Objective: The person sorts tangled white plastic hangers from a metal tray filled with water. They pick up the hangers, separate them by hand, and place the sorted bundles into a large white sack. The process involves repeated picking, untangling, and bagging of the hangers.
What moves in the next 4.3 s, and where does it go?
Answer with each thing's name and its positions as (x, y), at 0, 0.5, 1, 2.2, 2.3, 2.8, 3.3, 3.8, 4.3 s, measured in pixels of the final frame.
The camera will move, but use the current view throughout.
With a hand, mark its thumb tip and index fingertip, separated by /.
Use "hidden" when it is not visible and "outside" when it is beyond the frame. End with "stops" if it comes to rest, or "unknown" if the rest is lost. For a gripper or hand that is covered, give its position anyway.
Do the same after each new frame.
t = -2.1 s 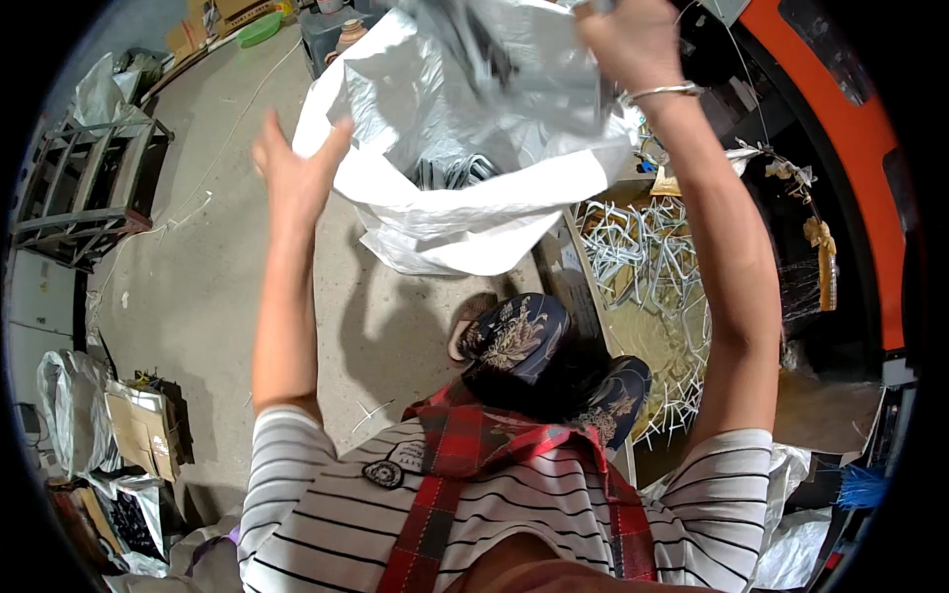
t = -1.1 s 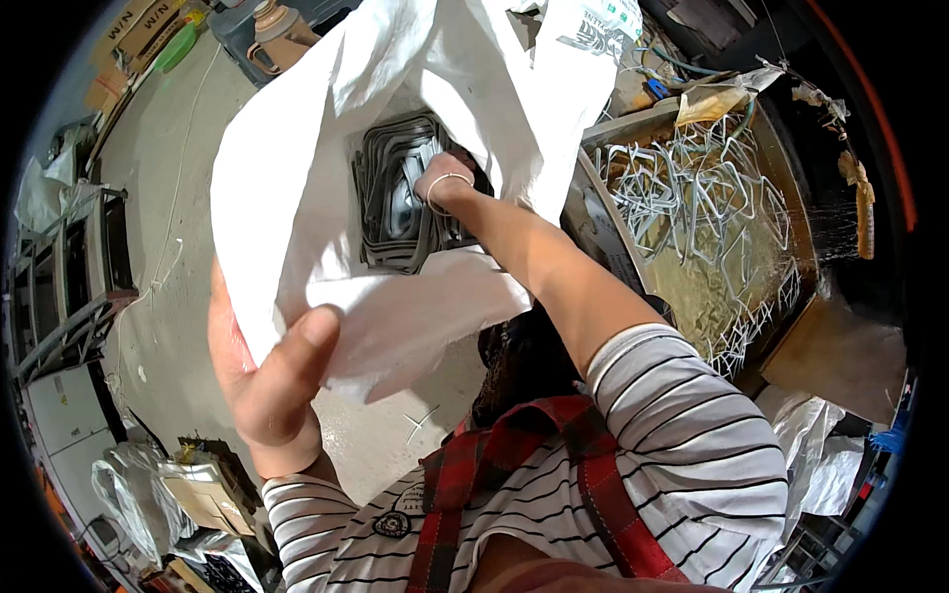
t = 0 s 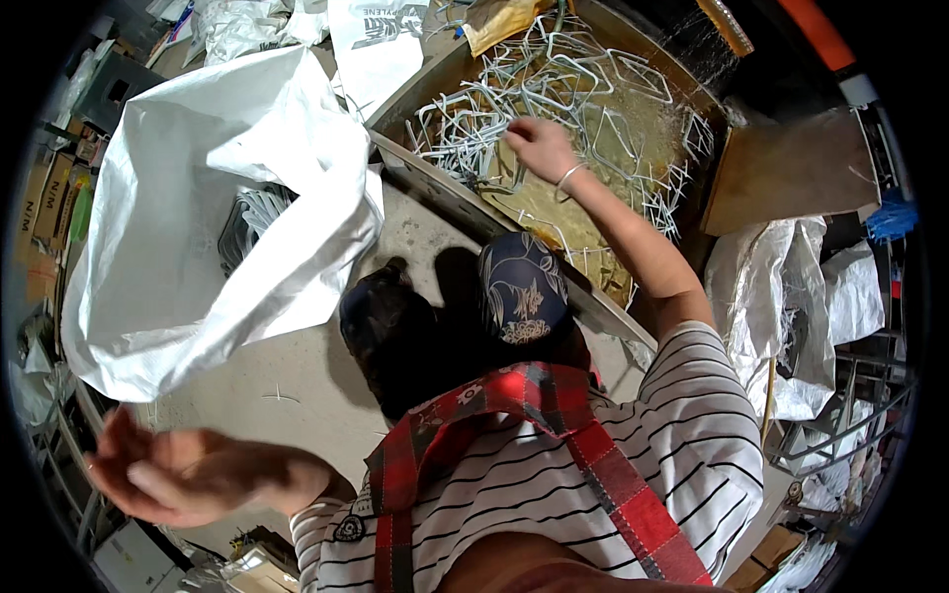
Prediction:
bundle of grey-white plastic hangers: hidden hidden (508, 161) (458, 92) (458, 96) (533, 119) (540, 127) (518, 117) (448, 89)
left hand: (133, 467)/(98, 445) (433, 124)/(427, 120) (421, 116)/(423, 118) (495, 97)/(491, 104) (494, 102)/(485, 101) (534, 104)/(528, 83) (540, 117)/(538, 118) (492, 88)/(496, 95) (491, 89)/(487, 81)
right hand: (498, 137)/(499, 129) (490, 136)/(489, 137) (537, 184)/(545, 181) (573, 185)/(584, 161) (572, 187)/(583, 168) (589, 116)/(579, 93) (549, 90)/(547, 63) (548, 143)/(539, 150) (623, 145)/(630, 135)

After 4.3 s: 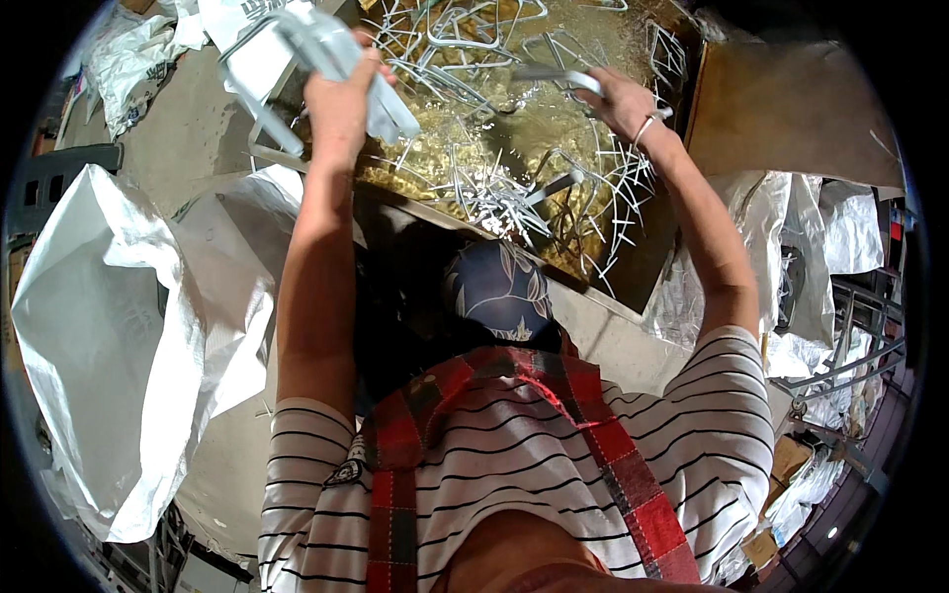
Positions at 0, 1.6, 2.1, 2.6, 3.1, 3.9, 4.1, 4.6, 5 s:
bundle of grey-white plastic hangers: (319, 77) (364, 97) (411, 101) (371, 117) (269, 116) (272, 121) (275, 114) (260, 106) (284, 105)
left hand: (376, 59)/(372, 47) (416, 92)/(415, 77) (448, 88)/(443, 83) (324, 70)/(330, 78) (268, 75)/(269, 82) (239, 91)/(244, 93) (230, 92)/(234, 94) (261, 70)/(259, 71) (283, 59)/(281, 61)
right hand: (578, 91)/(586, 75) (524, 125)/(516, 119) (447, 57)/(428, 29) (479, 196)/(469, 144) (563, 134)/(566, 127) (486, 158)/(481, 154) (462, 185)/(440, 176) (561, 85)/(557, 102) (532, 158)/(527, 139)

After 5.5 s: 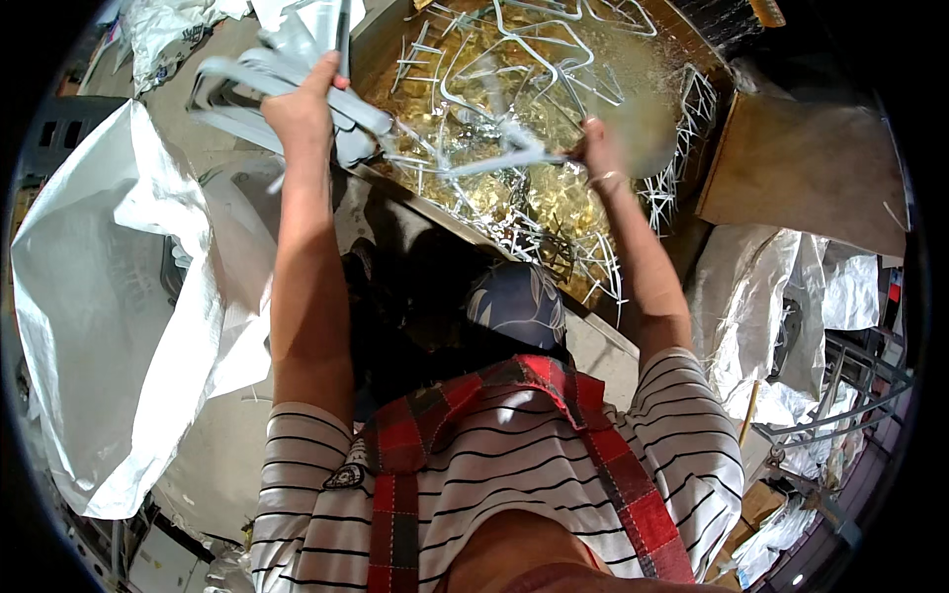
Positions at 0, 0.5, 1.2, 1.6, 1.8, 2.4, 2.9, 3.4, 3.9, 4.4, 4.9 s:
bundle of grey-white plastic hangers: (294, 96) (444, 91) (428, 99) (437, 118) (470, 129) (406, 94) (438, 92) (415, 87) (397, 85) (378, 81) (394, 65)
left hand: (331, 59)/(324, 62) (484, 104)/(476, 93) (411, 62)/(416, 71) (457, 101)/(457, 100) (489, 95)/(490, 93) (460, 85)/(451, 70) (436, 71)/(436, 61) (378, 53)/(393, 57) (340, 51)/(362, 45) (334, 59)/(348, 56) (446, 76)/(423, 64)
right hand: (584, 124)/(579, 132) (548, 99)/(556, 76) (560, 190)/(568, 178) (569, 140)/(572, 140) (505, 143)/(518, 134) (601, 162)/(611, 167) (550, 81)/(581, 64) (512, 136)/(546, 90) (500, 126)/(504, 74) (468, 180)/(483, 168) (834, 309)/(869, 307)

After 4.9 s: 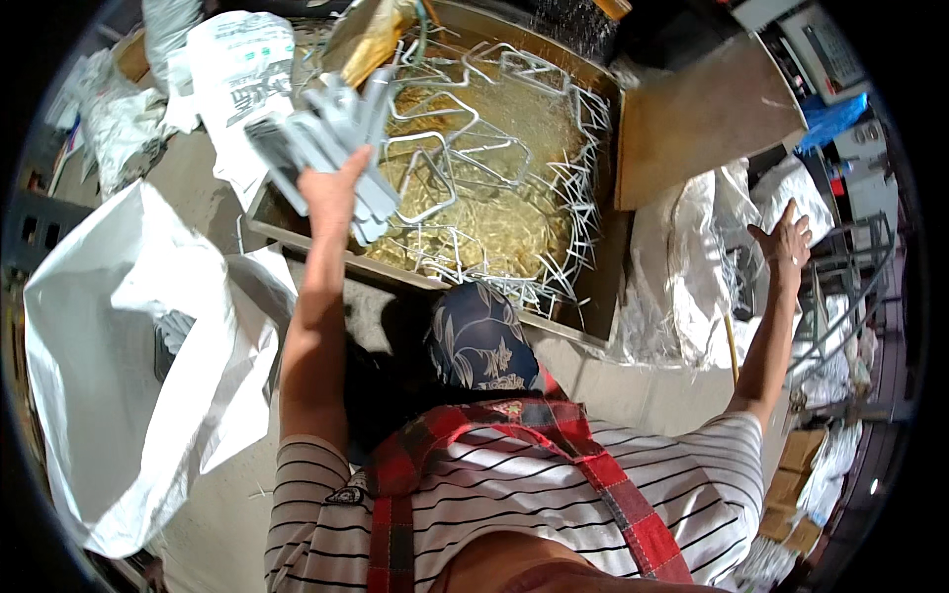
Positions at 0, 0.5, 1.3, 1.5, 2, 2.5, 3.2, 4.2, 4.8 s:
bundle of grey-white plastic hangers: (329, 151) (408, 150) (349, 189) (389, 195) (391, 201) (395, 161) (72, 348) (210, 326) hidden
left hand: (368, 151)/(350, 146) (439, 214)/(426, 198) (372, 158)/(386, 164) (325, 147)/(372, 140) (347, 164)/(369, 147) (344, 170)/(350, 149) (56, 398)/(27, 380) (205, 319)/(190, 322) (152, 322)/(172, 325)
right hand: (757, 214)/(789, 192) (463, 121)/(449, 135) (452, 194)/(446, 181) (461, 258)/(440, 252) (424, 177)/(422, 173) (442, 154)/(440, 151) (182, 231)/(196, 214) (148, 327)/(141, 314) (116, 315)/(124, 274)

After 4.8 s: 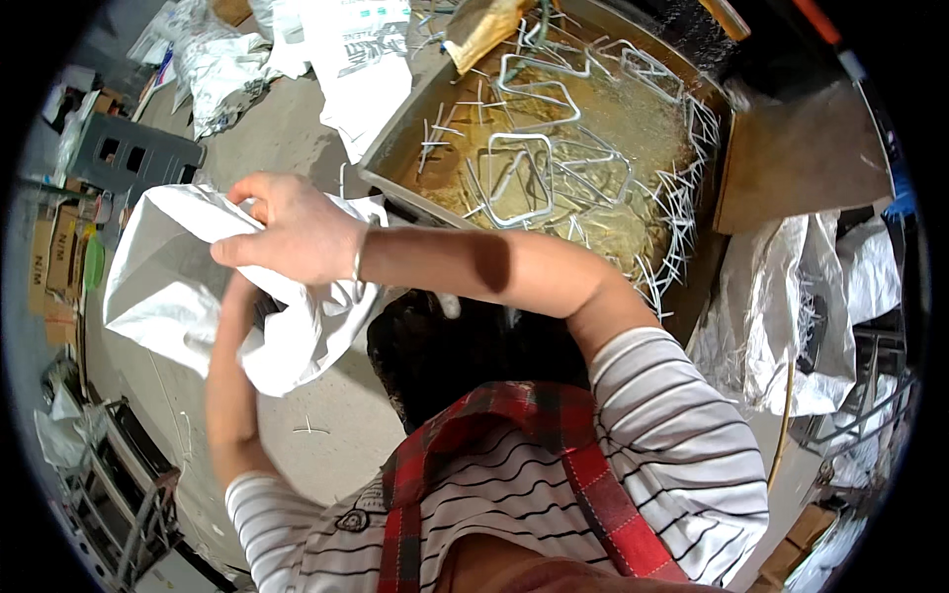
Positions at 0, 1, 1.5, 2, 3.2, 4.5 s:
large white woven sack: (237, 289) (238, 320) stops
bundle of grey-white plastic hangers: hidden (598, 186) (538, 187) (517, 166) (398, 150) (429, 155)
left hand: (238, 260)/(257, 266) (506, 211)/(508, 195) (466, 173)/(468, 173) (495, 164)/(473, 163) (452, 118)/(457, 114) (470, 131)/(470, 137)
right hand: (218, 250)/(228, 210) (589, 213)/(595, 206) (524, 197)/(535, 197) (516, 183)/(523, 169) (638, 154)/(638, 145) (561, 156)/(573, 157)

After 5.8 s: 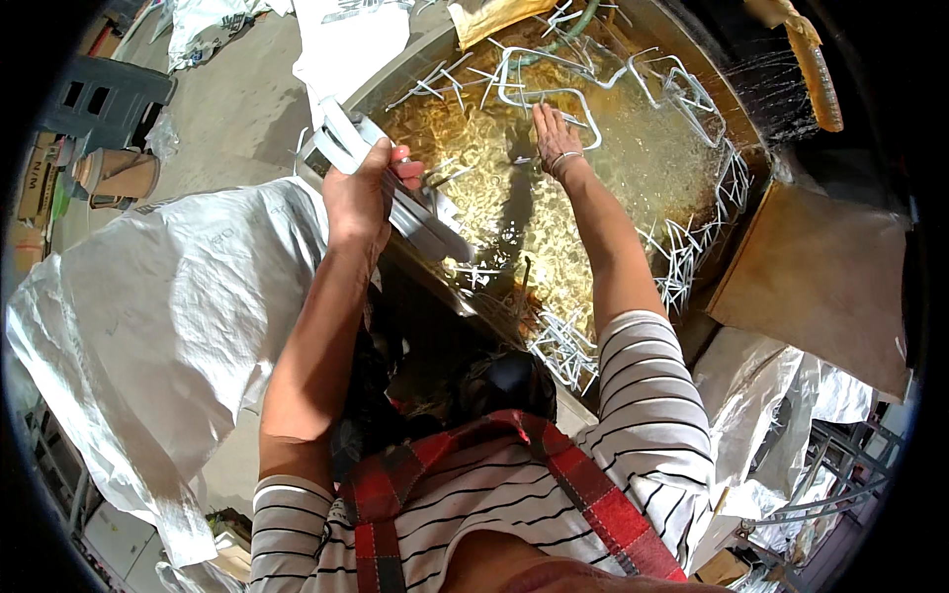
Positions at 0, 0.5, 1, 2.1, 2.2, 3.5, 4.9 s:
bundle of grey-white plastic hangers: (389, 181) (414, 194) (452, 184) (460, 162) (459, 157) (549, 238) (582, 146)
left hand: (385, 141)/(390, 145) (431, 159)/(425, 156) (435, 130)/(446, 139) (411, 111)/(427, 121) (405, 110)/(421, 119) (539, 277)/(547, 252) (411, 217)/(414, 145)
right hand: (546, 137)/(540, 108) (513, 167)/(525, 155) (488, 271)/(513, 201) (469, 267)/(475, 220) (461, 266)/(475, 236) (613, 182)/(591, 168) (630, 191)/(629, 162)

